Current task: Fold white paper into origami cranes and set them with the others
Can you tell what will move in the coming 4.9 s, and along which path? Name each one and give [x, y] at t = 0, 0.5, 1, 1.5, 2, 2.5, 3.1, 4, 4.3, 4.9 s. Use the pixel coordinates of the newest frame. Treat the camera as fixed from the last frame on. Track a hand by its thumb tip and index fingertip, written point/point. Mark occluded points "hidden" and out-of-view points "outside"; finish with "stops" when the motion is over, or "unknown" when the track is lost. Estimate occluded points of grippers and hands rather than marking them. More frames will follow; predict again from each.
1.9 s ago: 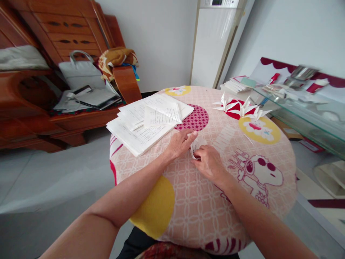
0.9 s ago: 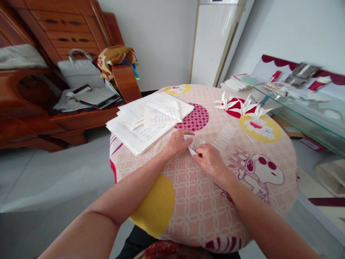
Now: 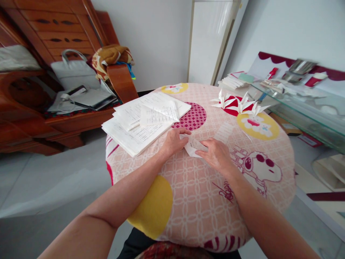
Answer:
partly folded white origami paper: [194, 147] [193, 147] [193, 149] [196, 150] [201, 152] [204, 153] [191, 149] [191, 151] [190, 152] [189, 148]
left hand: [185, 139]/[190, 135] [191, 135]/[189, 142] [191, 142]/[195, 142] [193, 149]/[197, 148] [193, 151]/[201, 150] [196, 153]/[204, 152] [183, 144]/[190, 145] [200, 160]/[201, 144] [194, 162]/[195, 145] [182, 157]/[183, 141]
right hand: [197, 151]/[199, 147] [196, 153]/[196, 147] [197, 154]/[195, 146] [201, 154]/[198, 151] [210, 156]/[204, 157] [219, 154]/[209, 142] [192, 166]/[191, 148] stops

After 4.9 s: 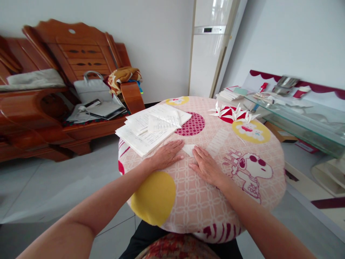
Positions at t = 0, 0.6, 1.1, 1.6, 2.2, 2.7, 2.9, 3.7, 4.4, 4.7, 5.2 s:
partly folded white origami paper: [190, 150] [192, 153] [190, 149] [190, 149] [190, 149] [189, 148] [186, 146] [185, 146] [183, 144] [184, 144] [187, 148]
left hand: [184, 157]/[185, 144] [193, 162]/[195, 147] [177, 143]/[181, 139] [180, 141]/[181, 138] [180, 142]/[180, 137] [182, 142]/[180, 138] [181, 143]/[179, 138] [181, 143]/[179, 137] [180, 142]/[178, 137] [181, 141]/[178, 137] [178, 143]/[177, 137]
right hand: [191, 164]/[191, 150] [191, 163]/[191, 149] [191, 164]/[191, 151] [191, 164]/[191, 151] [191, 164]/[191, 151] [191, 153]/[189, 151] [187, 144]/[182, 141] [183, 148]/[177, 139] [183, 147]/[175, 142] [183, 147]/[177, 145] [191, 146]/[185, 141]

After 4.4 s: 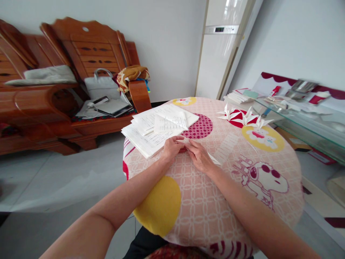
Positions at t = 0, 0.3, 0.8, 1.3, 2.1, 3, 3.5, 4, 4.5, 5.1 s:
partly folded white origami paper: [190, 147] [191, 148] [194, 152] [198, 154] [199, 153] [203, 159] [202, 158] [205, 162] [205, 162] [207, 165]
left hand: [187, 145]/[185, 139] [188, 144]/[185, 139] [184, 146]/[183, 140] [183, 144]/[185, 141] [190, 150]/[195, 147] [192, 153]/[197, 151] [182, 146]/[189, 144] [199, 160]/[204, 159] [199, 161]/[204, 161] [203, 165]/[205, 162]
right hand: [189, 151]/[181, 145] [189, 151]/[183, 148] [198, 150]/[192, 145] [205, 162]/[199, 158] [209, 161]/[202, 154] [212, 158]/[208, 159] [214, 157]/[210, 160] [213, 159]/[210, 159] [216, 165]/[206, 166] [219, 177]/[210, 179]

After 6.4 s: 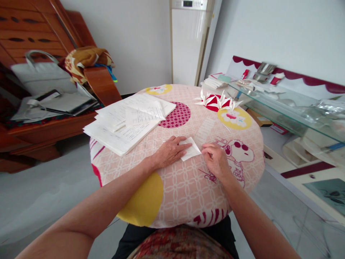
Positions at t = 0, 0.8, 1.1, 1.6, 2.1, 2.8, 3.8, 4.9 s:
partly folded white origami paper: [190, 150] [190, 149] [190, 149] [188, 149] [187, 146] [186, 147] [186, 147] [186, 144]
left hand: [185, 151]/[192, 146] [185, 151]/[192, 145] [185, 152]/[192, 144] [182, 148]/[188, 143] [179, 146]/[184, 144] [179, 151]/[183, 148] [178, 151]/[183, 148] [182, 146]/[183, 138]
right hand: [208, 153]/[200, 154] [203, 151]/[200, 154] [202, 149]/[200, 150] [200, 147]/[200, 148] [195, 143]/[192, 140] [187, 151]/[182, 152] [182, 162]/[184, 161] [190, 142]/[184, 132]

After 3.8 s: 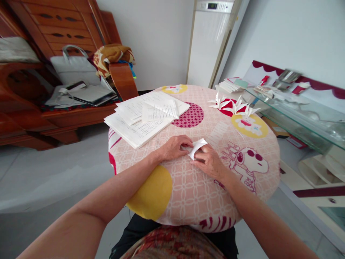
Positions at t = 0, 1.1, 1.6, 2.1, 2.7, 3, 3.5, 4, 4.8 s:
left hand: [189, 151]/[194, 149] [194, 146]/[195, 138] [194, 146]/[196, 139] [192, 139]/[192, 141] [190, 136]/[191, 132] [196, 140]/[201, 131] [188, 148]/[188, 145] [186, 143]/[186, 144] [182, 138]/[181, 139]
right hand: [191, 162]/[194, 162] [201, 144]/[197, 133] [196, 140]/[195, 142] [195, 142]/[194, 145] [198, 154]/[197, 158] [199, 153]/[197, 157] [201, 153]/[198, 155] [200, 153]/[198, 155] [204, 153]/[201, 153]

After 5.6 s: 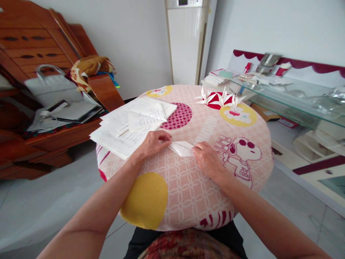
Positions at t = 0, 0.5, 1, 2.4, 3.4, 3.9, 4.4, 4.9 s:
partly folded white origami paper: [183, 149] [181, 148] [190, 149] [187, 147] [178, 147] stops
left hand: [171, 142]/[170, 143] [168, 141]/[172, 138] [185, 154]/[190, 151] [184, 154]/[190, 151] [172, 139]/[174, 134] [170, 143]/[172, 142] [173, 142]/[173, 143] [172, 143]/[170, 146]
right hand: [195, 152]/[192, 156] [191, 154]/[187, 155] [203, 148]/[196, 149] [189, 164]/[188, 150] [185, 169]/[181, 152] [183, 168]/[179, 151] stops

